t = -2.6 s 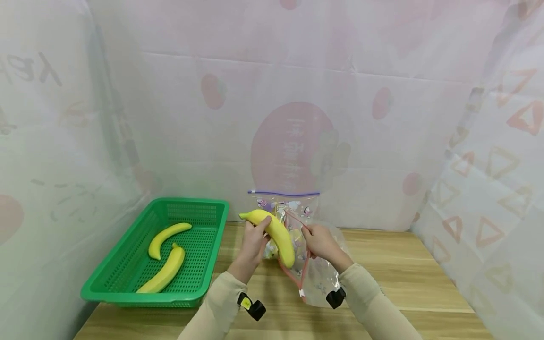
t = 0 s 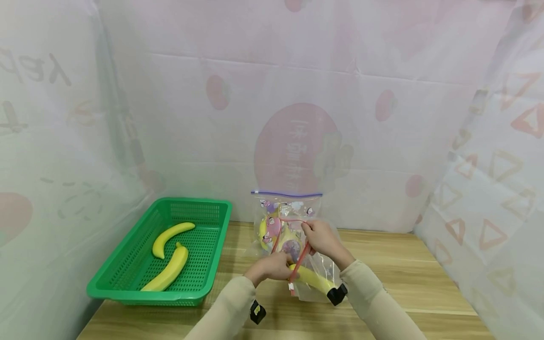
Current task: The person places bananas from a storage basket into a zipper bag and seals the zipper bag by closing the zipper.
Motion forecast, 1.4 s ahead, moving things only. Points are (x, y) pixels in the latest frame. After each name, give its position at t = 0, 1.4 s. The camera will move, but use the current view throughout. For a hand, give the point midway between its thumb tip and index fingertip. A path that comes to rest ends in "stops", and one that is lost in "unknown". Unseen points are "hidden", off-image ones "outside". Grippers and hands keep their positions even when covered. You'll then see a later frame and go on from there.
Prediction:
yellow banana: (313, 279) (326, 277)
left hand: (288, 274) (232, 225)

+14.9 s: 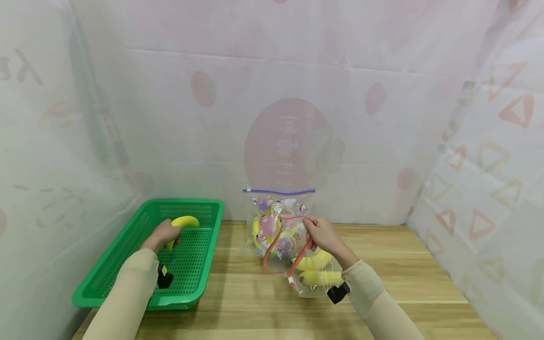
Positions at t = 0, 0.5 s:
slim curved yellow banana: (177, 223) (187, 213)
left hand: (171, 230) (183, 217)

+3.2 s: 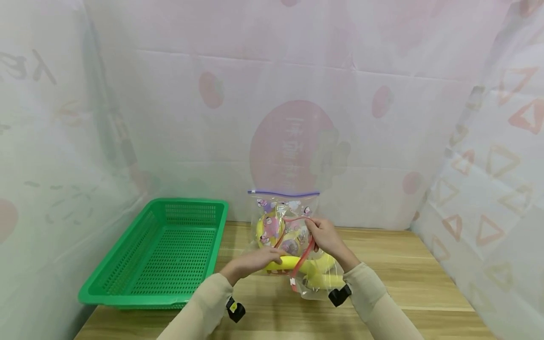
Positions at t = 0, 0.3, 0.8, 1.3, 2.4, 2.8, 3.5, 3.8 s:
yellow banana: (326, 281) (326, 281) (326, 281) (326, 281) (321, 285) (321, 284) (325, 295) (321, 301)
slim curved yellow banana: (294, 263) (298, 265) (310, 269) (312, 270) (316, 277) (316, 277) (316, 287) (315, 290)
left hand: (280, 259) (282, 259) (293, 266) (289, 266) (281, 261) (287, 271) (289, 255) (288, 253)
right hand: (301, 228) (301, 227) (304, 225) (303, 223) (301, 221) (302, 220) (309, 208) (306, 200)

